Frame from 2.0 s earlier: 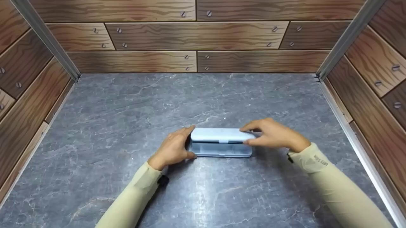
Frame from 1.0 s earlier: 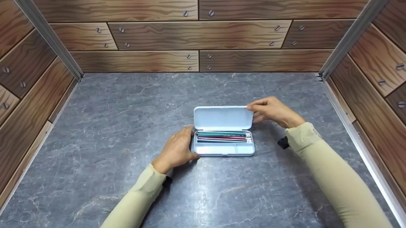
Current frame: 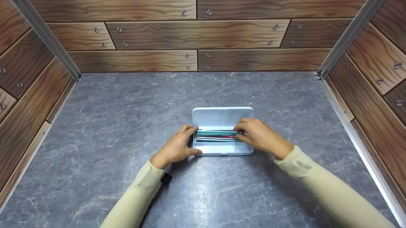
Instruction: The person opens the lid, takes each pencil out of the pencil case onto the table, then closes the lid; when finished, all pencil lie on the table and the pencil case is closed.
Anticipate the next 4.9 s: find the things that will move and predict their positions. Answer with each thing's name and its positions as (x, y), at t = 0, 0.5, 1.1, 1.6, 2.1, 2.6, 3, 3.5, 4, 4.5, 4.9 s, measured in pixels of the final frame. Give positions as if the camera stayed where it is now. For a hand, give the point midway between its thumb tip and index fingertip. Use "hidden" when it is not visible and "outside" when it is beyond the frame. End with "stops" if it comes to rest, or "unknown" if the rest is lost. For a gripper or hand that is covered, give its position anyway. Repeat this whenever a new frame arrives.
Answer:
black striped pencil: hidden hidden (220, 132) (231, 125) (257, 132) (255, 142) (255, 141) (255, 149) stops
right hand: (241, 135) (240, 139) (242, 140) (258, 139) (273, 145) (268, 156) (266, 158) (255, 137) (240, 140) stops

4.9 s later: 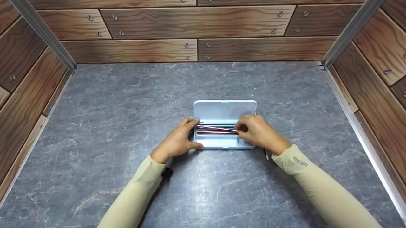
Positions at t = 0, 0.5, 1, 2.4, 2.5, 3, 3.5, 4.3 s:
red and white striped pencil: (220, 129) (238, 114) (274, 117) (265, 134) stops
right hand: (242, 134) (257, 126) (283, 132) (272, 141) (272, 134) (243, 127) (241, 130) (240, 134)

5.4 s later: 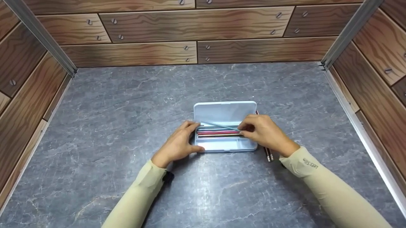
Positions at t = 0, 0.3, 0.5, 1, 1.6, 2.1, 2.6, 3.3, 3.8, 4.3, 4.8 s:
teal pencil: (223, 127) (239, 114) (254, 108) (273, 127) (269, 133) (269, 134) stops
red pencil with white stripes: hidden hidden hidden hidden hidden hidden hidden hidden (219, 132) (221, 130) (234, 115)
right hand: (244, 134) (257, 127) (267, 125) (280, 139) (276, 144) (276, 142) (258, 126) (242, 135) (243, 136) (244, 135) (253, 128)

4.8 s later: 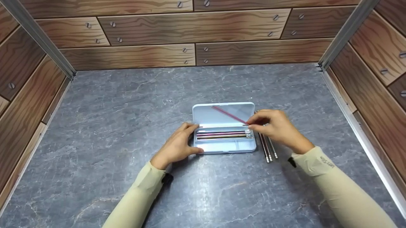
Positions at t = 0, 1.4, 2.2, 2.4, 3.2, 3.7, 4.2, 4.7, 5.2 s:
red pencil with white stripes: (232, 116) (273, 132) (271, 134) (263, 119) stops
teal pencil: hidden hidden hidden hidden hidden hidden (218, 138) (219, 136) (228, 122)
right hand: (252, 129) (280, 146) (277, 141) (269, 133) (243, 140) (242, 140) (244, 140) (244, 140) (250, 133)

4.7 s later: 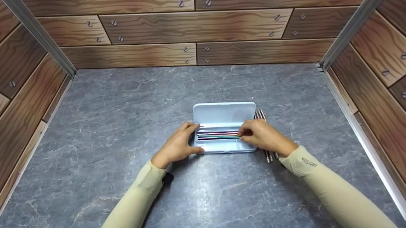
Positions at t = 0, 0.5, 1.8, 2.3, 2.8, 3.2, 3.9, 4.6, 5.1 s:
teal pencil: (220, 136) (230, 121) (277, 133) (277, 133) (278, 137) stops
red pencil: hidden hidden hidden hidden hidden hidden (220, 134) (230, 121) (254, 108)
right hand: (244, 140) (250, 133) (284, 146) (282, 146) (263, 128) (242, 135) (243, 138) (253, 130) (272, 125)

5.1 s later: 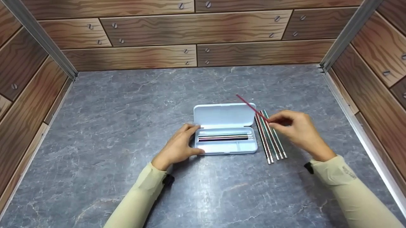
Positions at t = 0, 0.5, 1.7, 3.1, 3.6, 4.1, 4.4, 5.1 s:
red pencil: (254, 110) (283, 123) (278, 132) (271, 119) stops
teal pencil: (223, 134) (223, 134) (223, 134) (223, 134) (220, 134) (222, 130) (231, 120) (285, 119)
right hand: (273, 126) (293, 138) (286, 146) (241, 137) (241, 138) (244, 137) (252, 131) (293, 133)

